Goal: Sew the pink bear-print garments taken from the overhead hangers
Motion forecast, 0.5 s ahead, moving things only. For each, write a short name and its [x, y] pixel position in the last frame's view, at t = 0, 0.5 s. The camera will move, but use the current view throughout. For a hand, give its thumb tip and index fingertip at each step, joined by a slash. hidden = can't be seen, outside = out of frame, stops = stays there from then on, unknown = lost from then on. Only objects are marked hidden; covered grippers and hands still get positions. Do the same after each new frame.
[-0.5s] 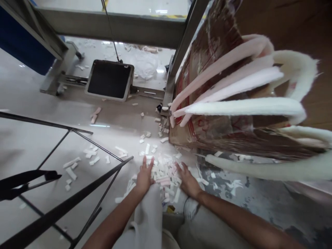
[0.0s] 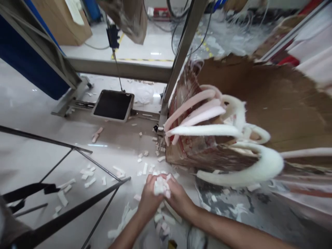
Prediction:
handful of small white fabric scraps: [162, 188] [264, 119]
left hand: [159, 192]/[164, 182] [248, 98]/[251, 34]
right hand: [164, 189]/[156, 179] [300, 120]/[318, 74]

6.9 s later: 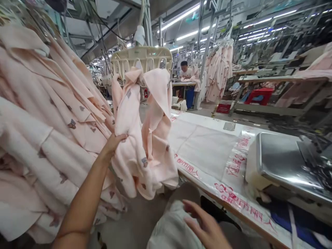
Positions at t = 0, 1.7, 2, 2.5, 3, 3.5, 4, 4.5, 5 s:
pink bear-print garment: [132, 142] [239, 151] [207, 146] [223, 149] [226, 147] [225, 149] [220, 149] [228, 150] [234, 151]
left hand: [129, 135]/[129, 133] [237, 106]/[229, 95] outside [330, 174]/[329, 178] [330, 173]/[325, 177] [327, 171]/[324, 175] outside/[324, 174] outside/[322, 174] [326, 166]/[321, 169]

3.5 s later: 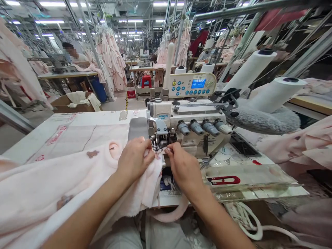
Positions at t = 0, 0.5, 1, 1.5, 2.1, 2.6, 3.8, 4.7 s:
pink bear-print garment: [70, 187] [61, 195] [68, 192] [74, 188] [65, 209] [63, 214] [78, 185] [87, 179]
left hand: [150, 150]/[150, 153] [149, 149]/[149, 154] [150, 150]/[147, 155] [149, 145]/[148, 149] [143, 200]/[150, 200] [154, 216]/[163, 209] [146, 141]/[143, 143] [143, 126]/[142, 128]
right hand: [168, 148]/[167, 152] [157, 177]/[157, 176] [167, 171]/[169, 181] [167, 165]/[167, 174] [160, 198]/[160, 199] [165, 206]/[168, 217] [176, 190]/[166, 190] [166, 159]/[162, 158]

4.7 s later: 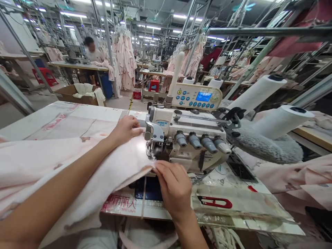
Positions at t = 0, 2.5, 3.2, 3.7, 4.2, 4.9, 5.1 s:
pink bear-print garment: hidden outside hidden hidden outside [44, 181] [51, 177]
left hand: [141, 129]/[140, 131] outside unknown

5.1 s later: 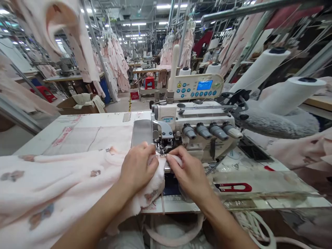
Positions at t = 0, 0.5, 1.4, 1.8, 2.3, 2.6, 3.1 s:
pink bear-print garment: [73, 190] [71, 183] [85, 186] [85, 186] [75, 205] [74, 213] [71, 204]
left hand: [154, 155]/[154, 157] [154, 154]/[153, 159] [155, 153]/[152, 157] [153, 147]/[152, 152] [158, 205]/[167, 199] [165, 219]/[178, 214] [157, 208]/[168, 193]
right hand: [170, 155]/[169, 159] [171, 154]/[169, 156] [169, 175]/[171, 190] [168, 169]/[172, 187] [166, 205]/[163, 205] [172, 209]/[169, 215] [182, 203]/[171, 202]

